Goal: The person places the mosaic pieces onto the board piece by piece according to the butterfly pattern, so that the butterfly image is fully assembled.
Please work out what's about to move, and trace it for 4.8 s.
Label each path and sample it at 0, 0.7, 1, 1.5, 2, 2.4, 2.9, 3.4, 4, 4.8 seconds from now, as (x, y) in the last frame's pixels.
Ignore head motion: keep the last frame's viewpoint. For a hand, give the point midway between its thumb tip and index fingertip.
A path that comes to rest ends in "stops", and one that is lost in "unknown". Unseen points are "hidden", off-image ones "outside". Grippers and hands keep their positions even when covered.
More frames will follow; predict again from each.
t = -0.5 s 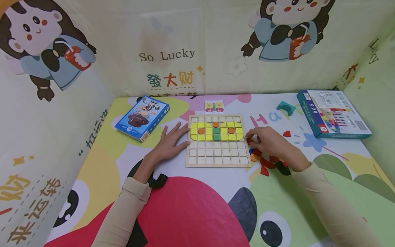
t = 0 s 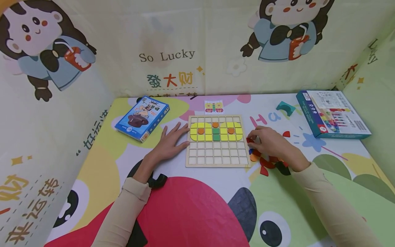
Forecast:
red quarter-circle tile: (249, 141) (251, 139) (251, 138) (228, 139) (200, 143) (193, 144) stops
right hand: (249, 144) (255, 143) (253, 141) (230, 142) (201, 146) (194, 146) (192, 148) (195, 147) (230, 147) (259, 155)

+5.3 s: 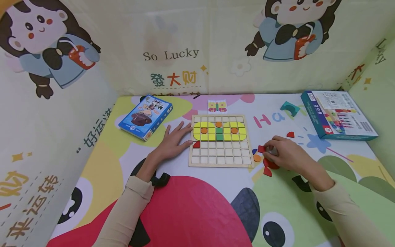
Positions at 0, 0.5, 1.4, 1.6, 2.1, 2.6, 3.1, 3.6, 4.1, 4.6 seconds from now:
red square tile: (261, 149) (248, 145) (206, 144) stops
right hand: (265, 154) (252, 150) (208, 147) (207, 147) (205, 148) (216, 145) (243, 140) (267, 149) (279, 162) (280, 164)

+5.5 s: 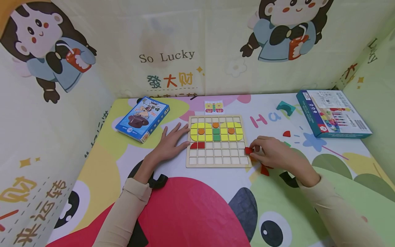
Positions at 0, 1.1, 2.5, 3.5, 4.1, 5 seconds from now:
red square tile: (248, 150) (209, 145) stops
green square tile: (286, 145) (286, 145) (286, 145) (285, 145) (286, 144) (263, 141)
right hand: (252, 156) (211, 148) (241, 148) (289, 150) (290, 149) (267, 145)

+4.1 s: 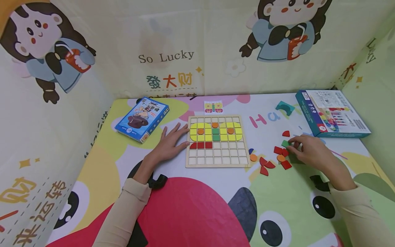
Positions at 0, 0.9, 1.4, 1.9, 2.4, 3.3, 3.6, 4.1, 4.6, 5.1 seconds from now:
green square tile: (285, 143) (263, 141) (232, 144) (218, 145) stops
red square tile: (278, 150) (278, 150) (278, 150) (278, 150) (278, 150) hidden hidden (277, 150) (274, 147) (265, 144)
right hand: (290, 149) (267, 145) (235, 148) (219, 148) (218, 149) (238, 148) (259, 148) (278, 154) (277, 152) (267, 149)

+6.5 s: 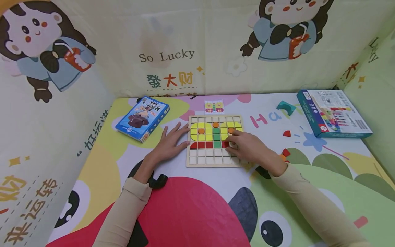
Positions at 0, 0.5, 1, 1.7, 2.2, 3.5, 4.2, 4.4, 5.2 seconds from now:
red square tile: hidden hidden hidden (287, 164) (287, 164) (257, 147) (234, 144) stops
right hand: (226, 149) (241, 145) (266, 151) (291, 167) (292, 168) (261, 153) (238, 148) (237, 148) (253, 141)

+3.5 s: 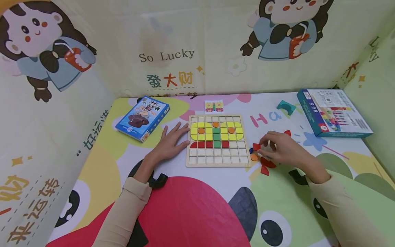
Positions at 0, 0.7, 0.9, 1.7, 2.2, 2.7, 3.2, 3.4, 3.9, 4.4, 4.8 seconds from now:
red square tile: (257, 147) (234, 144) stops
red quarter-circle tile: (288, 132) (288, 132) (288, 132) (288, 132) (288, 132) (287, 133) (286, 133) (280, 132) (251, 141) (243, 143) (241, 144)
right hand: (261, 152) (238, 148) (237, 148) (253, 141) (285, 134) (287, 136) (285, 136) (278, 137) (250, 145) (241, 147) (241, 148)

